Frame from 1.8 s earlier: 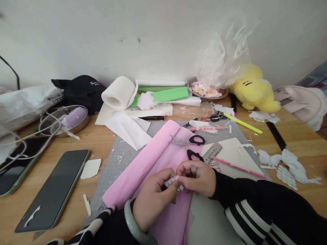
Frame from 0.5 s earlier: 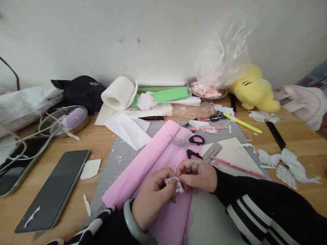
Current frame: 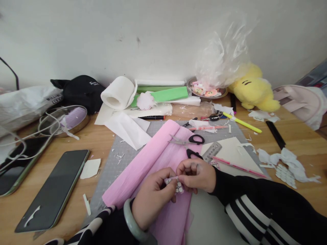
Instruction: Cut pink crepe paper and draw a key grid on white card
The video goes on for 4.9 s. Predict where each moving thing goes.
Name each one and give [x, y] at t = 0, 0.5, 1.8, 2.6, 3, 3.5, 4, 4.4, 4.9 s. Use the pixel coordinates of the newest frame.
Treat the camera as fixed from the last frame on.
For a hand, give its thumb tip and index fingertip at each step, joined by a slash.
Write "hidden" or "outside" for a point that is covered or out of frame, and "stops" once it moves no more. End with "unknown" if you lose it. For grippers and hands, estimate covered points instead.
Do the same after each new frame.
small white key-grid card with pink paper backing: [175, 184] [174, 177] [173, 167] [174, 168] [174, 169] [176, 171] stops
left hand: [179, 180]/[178, 189] [180, 174]/[177, 183] [181, 177]/[180, 179] [177, 173]/[176, 181] [177, 172]/[176, 182] [177, 176]/[177, 185] [178, 175]/[176, 184] [178, 176]/[178, 185] [182, 180]/[179, 184]
right hand: [177, 181]/[178, 180] [175, 175]/[179, 174] [178, 170]/[179, 170] [179, 173]/[180, 172] [179, 176]/[179, 174] stops

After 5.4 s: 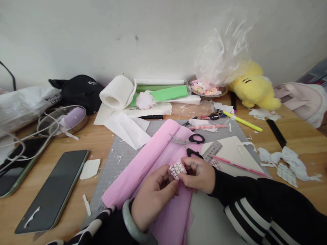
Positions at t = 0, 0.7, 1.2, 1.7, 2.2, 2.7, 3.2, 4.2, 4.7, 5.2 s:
left hand: [183, 179]/[179, 183] [183, 178]/[177, 182] [181, 177]/[175, 182] [181, 178]/[174, 183] [181, 176]/[175, 180] [181, 174]/[174, 181] [178, 173]/[174, 179] [180, 174]/[173, 181] [177, 171]/[174, 176] [176, 172]/[171, 181]
right hand: [178, 179]/[179, 175] [178, 181]/[178, 179] [180, 179]/[178, 178] [181, 181]/[179, 179] [181, 179]/[179, 179] [181, 182]/[180, 181] [180, 182]/[179, 180] [181, 184]/[183, 184] [182, 184]/[182, 184] [182, 183]/[180, 183]

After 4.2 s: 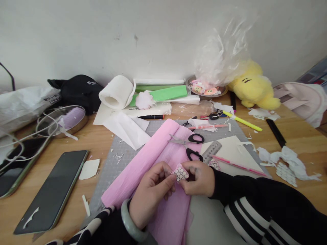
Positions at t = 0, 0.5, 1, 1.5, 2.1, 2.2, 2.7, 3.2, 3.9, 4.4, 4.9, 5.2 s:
small white key-grid card with pink paper backing: [180, 173] [181, 172] [180, 172] [180, 171] [180, 170] [179, 171] [173, 172] [172, 172] [172, 174] [173, 176] stops
left hand: [179, 174]/[172, 181] [176, 171]/[173, 176] [176, 172]/[171, 181] [176, 169]/[170, 174] [178, 172]/[174, 174] [180, 173]/[175, 175] [177, 169]/[172, 175] [175, 169]/[172, 174] [178, 172]/[173, 176] [178, 171]/[173, 177] [173, 167]/[171, 177] [171, 165]/[172, 176]
right hand: [181, 184]/[183, 184] [181, 183]/[181, 184] [182, 182]/[180, 183] [182, 182]/[180, 181] [180, 183]/[180, 183] [180, 184]/[180, 184] [179, 178]/[178, 178] [184, 179]/[177, 177] [179, 179]/[181, 178] stops

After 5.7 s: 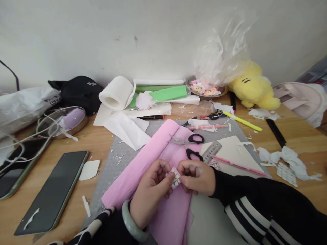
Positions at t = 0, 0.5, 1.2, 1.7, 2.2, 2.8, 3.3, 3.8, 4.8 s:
small white key-grid card with pink paper backing: [175, 178] [176, 179] [180, 183] [179, 185] [182, 187] [183, 189] [177, 182] [176, 182] [175, 186]
left hand: [177, 172]/[170, 175] [177, 171]/[170, 174] [182, 176]/[174, 177] [179, 172]/[176, 180] [183, 177]/[178, 184] [182, 178]/[178, 185] [182, 174]/[175, 181] [181, 175]/[175, 182] [182, 180]/[174, 185]
right hand: [180, 180]/[182, 180] [179, 179]/[181, 180] [177, 176]/[179, 177] [177, 178]/[179, 179] [179, 181]/[181, 180] [180, 182]/[181, 181] [175, 173]/[180, 175] [175, 168]/[179, 173] [174, 173]/[178, 177]

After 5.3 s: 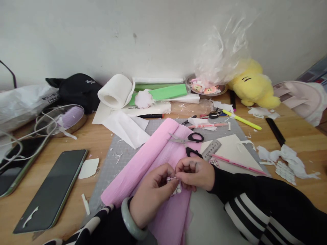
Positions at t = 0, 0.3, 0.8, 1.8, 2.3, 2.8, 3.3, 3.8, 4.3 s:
small white key-grid card with pink paper backing: [175, 185] [176, 183] [173, 181] [175, 184] [174, 184] [173, 183] [174, 183] [172, 175] [171, 174]
left hand: [183, 178]/[175, 184] [183, 178]/[175, 182] [179, 175]/[173, 181] [180, 175]/[174, 181] [177, 171]/[173, 179] [176, 170]/[172, 178] [179, 173]/[175, 179] stops

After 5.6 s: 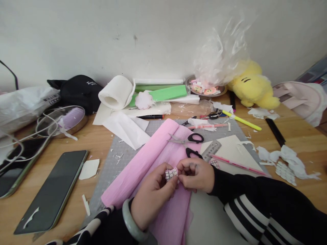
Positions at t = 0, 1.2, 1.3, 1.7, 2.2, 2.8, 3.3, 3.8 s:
left hand: [182, 175]/[177, 180] [181, 176]/[178, 182] [181, 175]/[178, 181] [179, 174]/[176, 183] [180, 176]/[176, 184] [181, 176]/[177, 183] [181, 176]/[177, 185] [179, 177]/[175, 186]

